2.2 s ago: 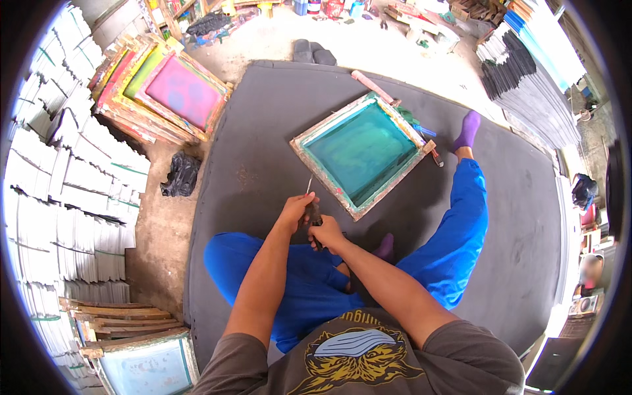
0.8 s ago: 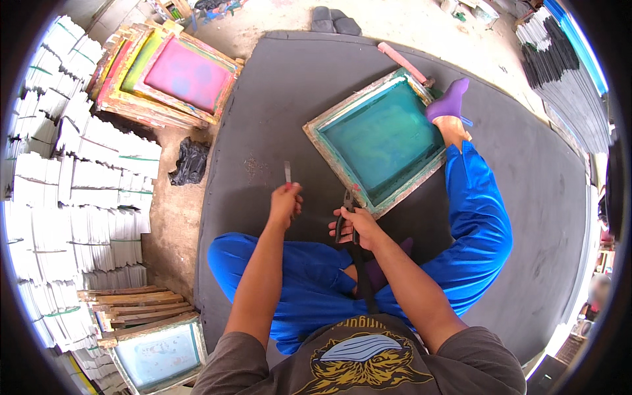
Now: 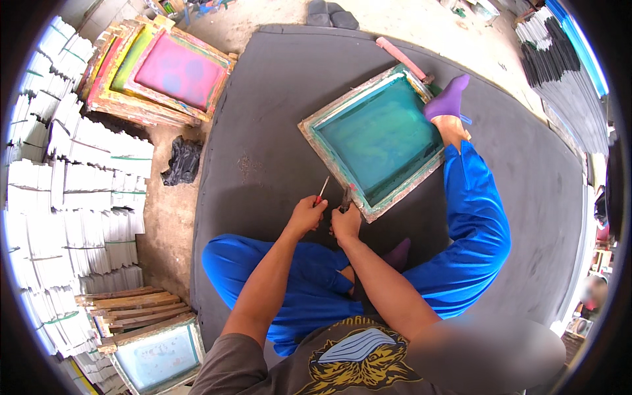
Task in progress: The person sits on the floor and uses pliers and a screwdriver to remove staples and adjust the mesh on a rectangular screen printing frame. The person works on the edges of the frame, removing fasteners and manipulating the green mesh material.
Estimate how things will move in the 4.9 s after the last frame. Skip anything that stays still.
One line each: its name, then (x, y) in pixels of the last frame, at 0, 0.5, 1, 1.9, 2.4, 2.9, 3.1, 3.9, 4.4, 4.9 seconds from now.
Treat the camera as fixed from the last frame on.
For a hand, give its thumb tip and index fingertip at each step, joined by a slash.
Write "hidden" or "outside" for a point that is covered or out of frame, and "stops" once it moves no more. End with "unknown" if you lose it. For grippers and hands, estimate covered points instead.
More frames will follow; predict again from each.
red-handled screwdriver: (319, 197) (319, 190) (307, 183) (272, 181) (305, 184) (310, 185) stops
black-handled pliers: (345, 204) (347, 204) (325, 206) (350, 205) (346, 200) (346, 205) (352, 204) (355, 208) (352, 203) (352, 209)
left hand: (326, 201)/(322, 209) (326, 191)/(328, 198) (315, 185)/(319, 194) (285, 174)/(284, 184) (318, 185)/(315, 195) (320, 185)/(321, 194) stops
right hand: (337, 209)/(340, 209) (337, 209)/(345, 206) (319, 217)/(321, 214) (344, 197)/(338, 206) (336, 205)/(341, 204) (331, 205)/(335, 207) (340, 209)/(344, 209) (348, 201)/(347, 210) (346, 202)/(350, 210) (350, 200)/(344, 210)

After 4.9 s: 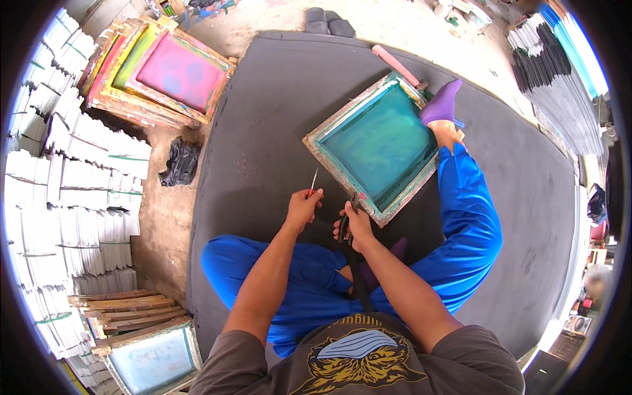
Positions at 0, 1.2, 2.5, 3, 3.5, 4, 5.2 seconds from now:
red-handled screwdriver: (312, 188) (313, 191) (312, 190) (312, 191) (313, 187) (304, 188) (274, 181)
black-handled pliers: (350, 211) (354, 213) (349, 216) (350, 213) (325, 211) (322, 215) (355, 206)
left hand: (321, 190)/(321, 199) (323, 193)/(322, 201) (322, 192)/(321, 201) (321, 192)/(320, 201) (321, 189)/(323, 198) (313, 191)/(311, 201) (285, 177)/(285, 187)
right hand: (348, 203)/(342, 212) (350, 202)/(345, 211) (349, 211)/(338, 213) (346, 209)/(343, 212) (323, 215)/(326, 216) (315, 220)/(314, 223) (347, 208)/(351, 214)

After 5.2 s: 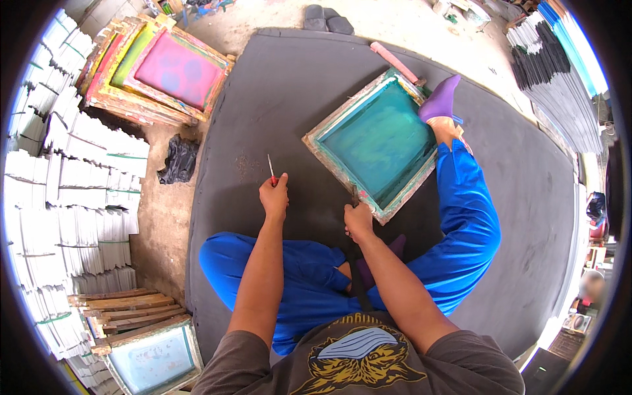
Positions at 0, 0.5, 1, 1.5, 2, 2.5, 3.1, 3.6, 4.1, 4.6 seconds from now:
red-handled screwdriver: (273, 178) (289, 176) (291, 181) (263, 177) (271, 176) (283, 175) (293, 176) (296, 176) (297, 177) (291, 178)
black-handled pliers: (354, 202) (359, 205) (313, 206) (355, 203) (352, 200) (342, 205) (353, 201) (350, 203) (356, 205) (310, 205)
left hand: (284, 173)/(284, 184) (303, 173)/(302, 182) (303, 181)/(302, 188) (276, 167)/(274, 182) (286, 167)/(283, 180) (295, 169)/(295, 181) (304, 173)/(303, 184) (307, 174)/(306, 184) (308, 175)/(307, 185) (303, 180)/(305, 186)
right hand: (346, 205)/(350, 211) (346, 208)/(345, 213) (307, 209)/(308, 214) (347, 202)/(349, 207) (347, 201)/(351, 204) (333, 203)/(336, 201) (345, 204)/(347, 205) (343, 208)/(345, 208) (345, 208)/(346, 209) (305, 211)/(305, 213)

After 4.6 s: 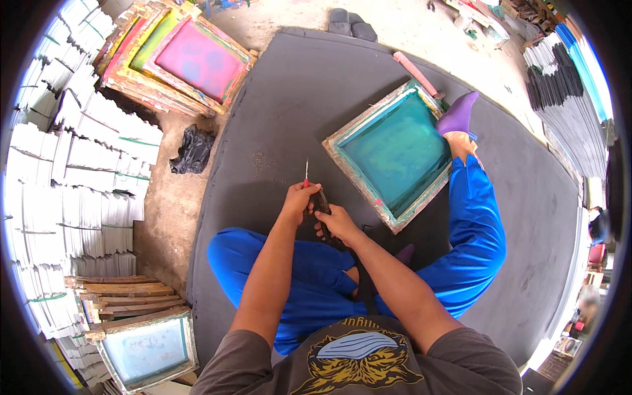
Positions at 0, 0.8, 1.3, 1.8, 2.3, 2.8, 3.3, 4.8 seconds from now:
red-handled screwdriver: (306, 180) (312, 184) (311, 185) (313, 184) (314, 182) (312, 184) (323, 184) (288, 176)
black-handled pliers: (322, 207) (364, 211) (365, 212) (363, 211) (367, 213) (356, 205) (330, 209) (366, 209)
left hand: (318, 182)/(319, 189) (324, 184)/(319, 196) (323, 185)/(317, 198) (324, 183)/(319, 197) (324, 183)/(319, 196) (323, 184)/(318, 197) (332, 185)/(332, 196) (305, 174)/(299, 183)
right hand: (317, 214)/(316, 215) (359, 205)/(351, 207) (363, 200)/(352, 204) (360, 200)/(348, 206) (364, 201)/(353, 210) (349, 206)/(349, 211) (325, 217)/(325, 221) (360, 196)/(354, 207)

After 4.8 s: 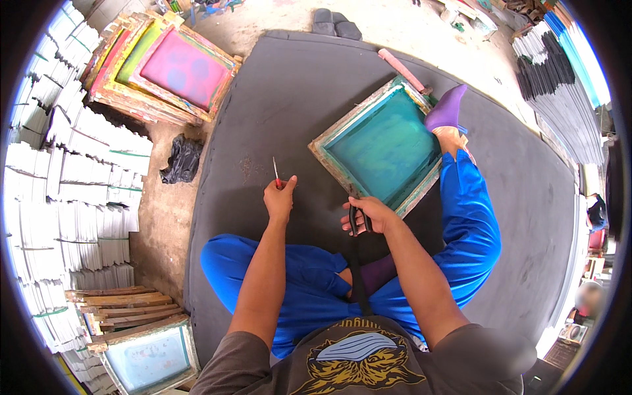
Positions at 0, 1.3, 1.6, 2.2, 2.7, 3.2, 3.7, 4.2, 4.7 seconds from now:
red-handled screwdriver: (278, 180) (275, 182) (264, 181) (272, 183) (279, 182) (285, 181) (289, 180) stops
black-handled pliers: (357, 209) (295, 201) (308, 206) (348, 203) (344, 200) (342, 194) (346, 203) (339, 193) (347, 204)
left hand: (294, 177)/(289, 186) (284, 179)/(287, 186) (280, 176)/(280, 184) (287, 179)/(285, 187) (292, 179)/(289, 189) (298, 177)/(296, 188) (301, 178)/(299, 188) (302, 179)/(299, 191) (305, 179)/(303, 192)
right hand: (350, 197)/(345, 208) (288, 206)/(289, 211) (301, 208)/(300, 212) (342, 196)/(338, 203) (335, 197)/(336, 203) (336, 196)/(336, 202) (338, 192)/(336, 201) (329, 194)/(333, 198) (342, 191)/(337, 196)

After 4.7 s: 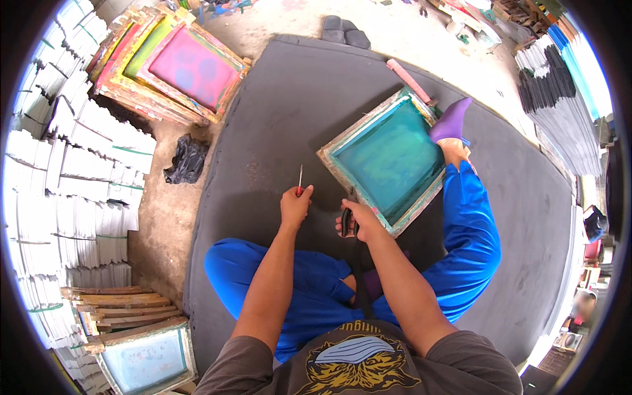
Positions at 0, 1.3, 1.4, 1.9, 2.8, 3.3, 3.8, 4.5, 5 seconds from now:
red-handled screwdriver: (299, 187) (299, 186) (295, 187) (268, 186) (280, 184) (284, 183) (289, 183) (269, 184) (265, 185)
black-handled pliers: (351, 211) (316, 206) (316, 208) (348, 212) (356, 204) (350, 205) (350, 211) (325, 209) (347, 203)
left hand: (311, 186)/(308, 198) (310, 185)/(310, 195) (307, 188)/(308, 197) (283, 182)/(282, 189) (290, 178)/(293, 187) (295, 178)/(296, 188) (300, 179)/(300, 189) (284, 181)/(284, 187) (277, 177)/(279, 186)
right hand: (346, 198)/(341, 203) (313, 213)/(316, 215) (310, 215)/(312, 218) (340, 206)/(339, 210) (348, 202)/(354, 209) (340, 204)/(341, 211) (342, 206)/(342, 211) (317, 203)/(315, 211) (338, 196)/(338, 204)

